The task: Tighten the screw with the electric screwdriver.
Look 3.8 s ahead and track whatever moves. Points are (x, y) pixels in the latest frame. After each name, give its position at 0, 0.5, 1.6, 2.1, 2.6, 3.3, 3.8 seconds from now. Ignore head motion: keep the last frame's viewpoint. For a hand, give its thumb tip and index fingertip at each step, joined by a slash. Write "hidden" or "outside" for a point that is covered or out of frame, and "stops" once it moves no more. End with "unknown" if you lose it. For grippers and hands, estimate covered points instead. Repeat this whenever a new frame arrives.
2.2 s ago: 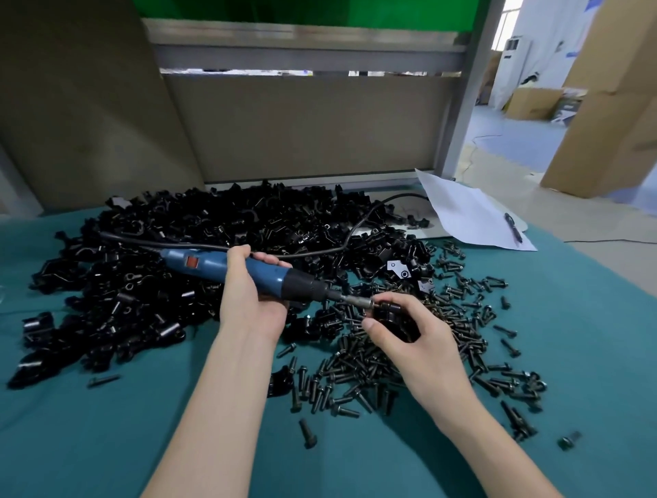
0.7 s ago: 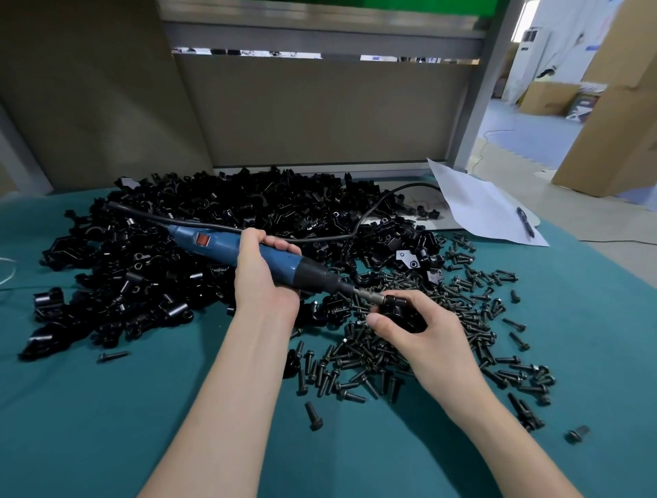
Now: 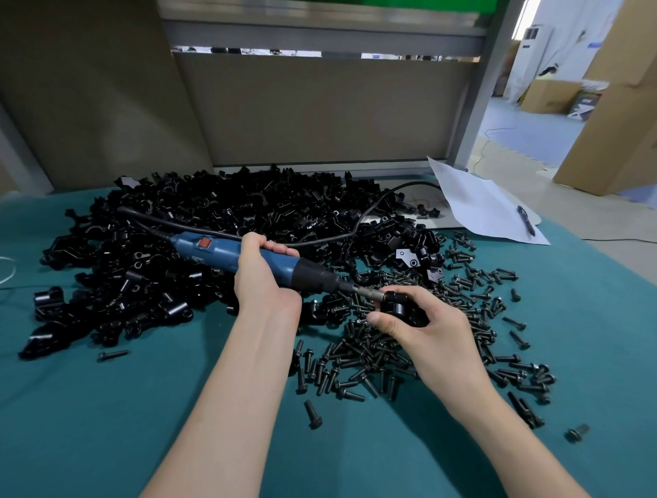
blue electric screwdriver: (273, 266) (268, 255) (270, 249) (270, 250) (275, 248) stops
black plastic clamp: (404, 309) (405, 306) (407, 318) (400, 318) stops
left hand: (278, 235)/(269, 246) (276, 230)/(270, 237) (282, 220)/(273, 228) (283, 223)/(274, 228) (291, 220)/(282, 228) (296, 223)/(287, 231) (294, 227)/(284, 235)
right hand: (374, 317)/(379, 292) (374, 313)/(379, 289) (403, 282)/(377, 291) (386, 304)/(370, 294) (385, 300)/(369, 306) (383, 300)/(369, 310) (384, 300)/(370, 305)

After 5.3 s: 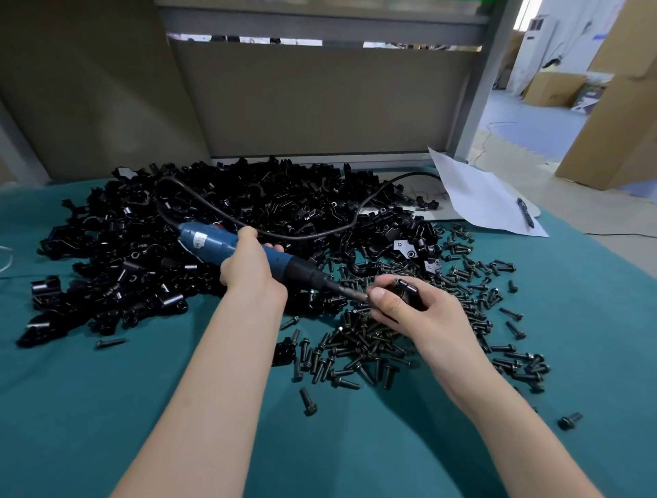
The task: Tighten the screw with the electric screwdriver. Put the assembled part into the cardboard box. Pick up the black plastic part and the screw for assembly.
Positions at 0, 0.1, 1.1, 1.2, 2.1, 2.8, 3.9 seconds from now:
blue electric screwdriver: (265, 262) (258, 259) (249, 270) stops
black plastic clamp: (406, 295) (399, 303) outside outside hidden hidden hidden
left hand: (259, 231)/(257, 240) (247, 232)/(241, 239) outside outside (329, 322)/(313, 288) (325, 265)/(320, 255) (362, 246)/(365, 244)
right hand: (372, 287)/(371, 282) (386, 283)/(370, 284) outside outside (352, 314)/(380, 281) (369, 292)/(363, 291) (402, 270)/(398, 271)

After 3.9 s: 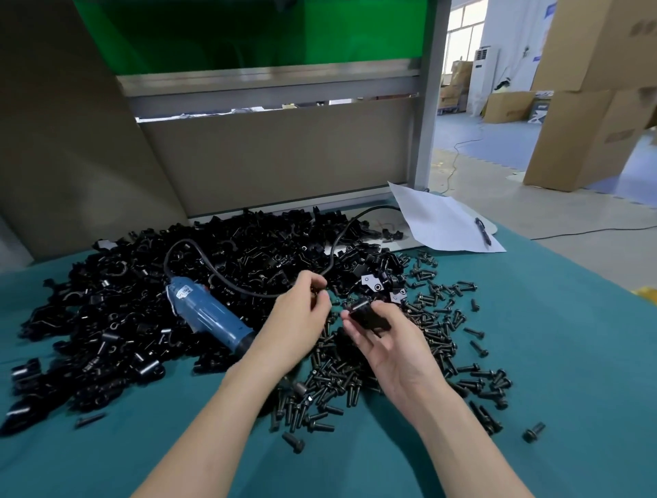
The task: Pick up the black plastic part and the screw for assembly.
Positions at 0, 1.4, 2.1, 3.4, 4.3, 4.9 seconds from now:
black plastic clamp: (369, 315) (352, 312) (349, 315) (372, 308) (352, 324) (352, 325)
left hand: (325, 289)/(329, 285) (347, 319)/(355, 296) (348, 324)/(351, 299) (340, 332)/(339, 334) (329, 312)/(332, 306) (336, 308)/(337, 299)
right hand: (362, 307)/(359, 309) (362, 308)/(352, 292) (360, 310)/(352, 293) (372, 305)/(374, 289) (341, 331)/(338, 308) (341, 329)/(337, 309)

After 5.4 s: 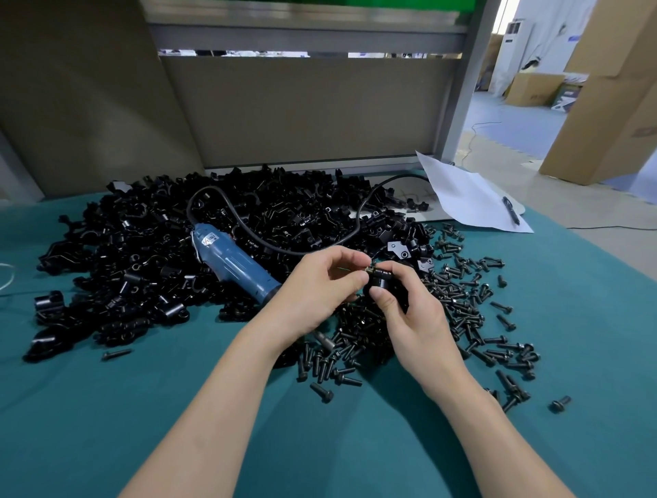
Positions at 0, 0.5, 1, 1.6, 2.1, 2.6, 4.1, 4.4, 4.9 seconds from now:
black plastic clamp: (387, 285) (386, 286) (387, 286) (401, 276) (411, 273) (391, 281) (400, 283) stops
dark metal screw: hidden hidden hidden hidden hidden (367, 261) (379, 268) (375, 261) (381, 264)
left hand: (366, 271)/(370, 263) (367, 272)/(372, 266) (368, 273)/(371, 266) (370, 294)/(368, 296) (351, 332)/(360, 327) (366, 261)/(374, 255) (392, 256)/(387, 263) (387, 250)/(382, 245) (394, 256)/(387, 254)
right hand: (374, 288)/(372, 269) (374, 287)/(373, 270) (374, 287)/(374, 270) (393, 272)/(394, 253) (410, 266)/(414, 253) (396, 274)/(387, 264) (406, 269)/(387, 265) stops

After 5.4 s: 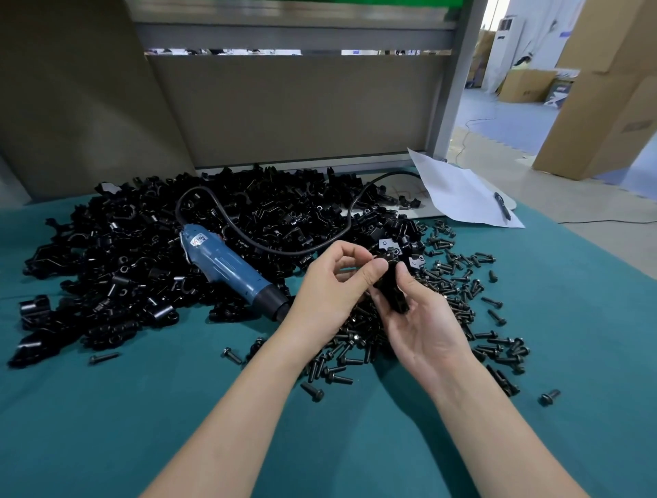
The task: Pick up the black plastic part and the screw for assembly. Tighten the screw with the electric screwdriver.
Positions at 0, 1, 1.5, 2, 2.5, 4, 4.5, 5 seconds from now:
blue electric screwdriver: (240, 277) (240, 277) (242, 277) (259, 209) (247, 235) (262, 250) (264, 249) (264, 258)
black plastic clamp: (390, 283) (394, 281) (391, 298) (374, 310) (368, 314) stops
left hand: (384, 259)/(374, 257) (263, 235)/(255, 224) (258, 260)/(228, 280) (264, 180)/(262, 184) (255, 198)/(247, 208) (269, 214)/(259, 225) (274, 219)/(264, 226) (270, 230)/(264, 236)
right hand: (395, 265)/(379, 263) (401, 259)/(376, 261) (357, 279)/(371, 290) (337, 300)/(357, 309) (332, 310)/(358, 325) (340, 311)/(364, 329) (346, 317)/(366, 328) (344, 318)/(362, 320)

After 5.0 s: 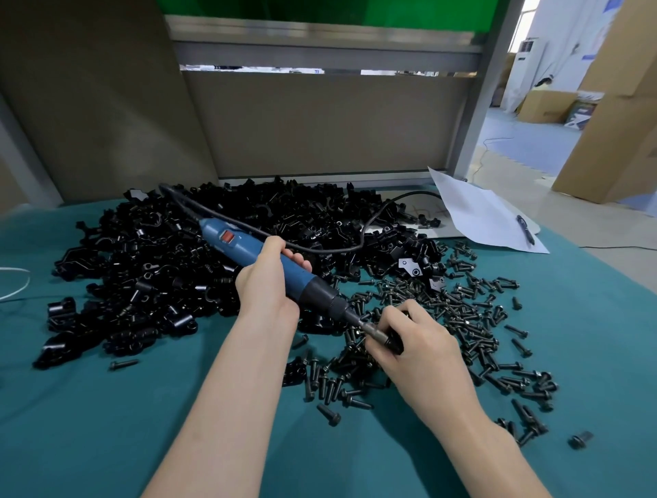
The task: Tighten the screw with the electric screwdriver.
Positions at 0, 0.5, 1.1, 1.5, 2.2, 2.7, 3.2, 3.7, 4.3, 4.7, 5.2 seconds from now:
blue electric screwdriver: (288, 275) (279, 269) (273, 259) (278, 256) (283, 258) (284, 259) (283, 265) (284, 262) (267, 273) (270, 282) (260, 294)
black plastic clamp: (392, 341) (404, 346) (391, 363) (391, 364) (392, 364) (391, 364) (389, 364) (390, 365) (391, 376) (420, 337) (446, 344)
left hand: (292, 245)/(287, 251) (281, 231)/(272, 241) (284, 222)/(277, 233) (290, 220)/(283, 231) (295, 224)/(287, 232) (293, 227)/(287, 237) (294, 237)/(288, 245) (295, 234)/(290, 240) (264, 237)/(262, 249) (256, 237)/(248, 241) (438, 344)/(428, 319)
right hand: (363, 339)/(382, 343) (386, 302)/(379, 323) (372, 326)/(352, 332) (370, 327)/(346, 338) (370, 331)/(342, 346) (368, 328)/(343, 345) (368, 332)/(346, 351) (368, 331)/(341, 346) (363, 332)/(338, 329) (404, 289)/(399, 319) (433, 294)/(411, 313)

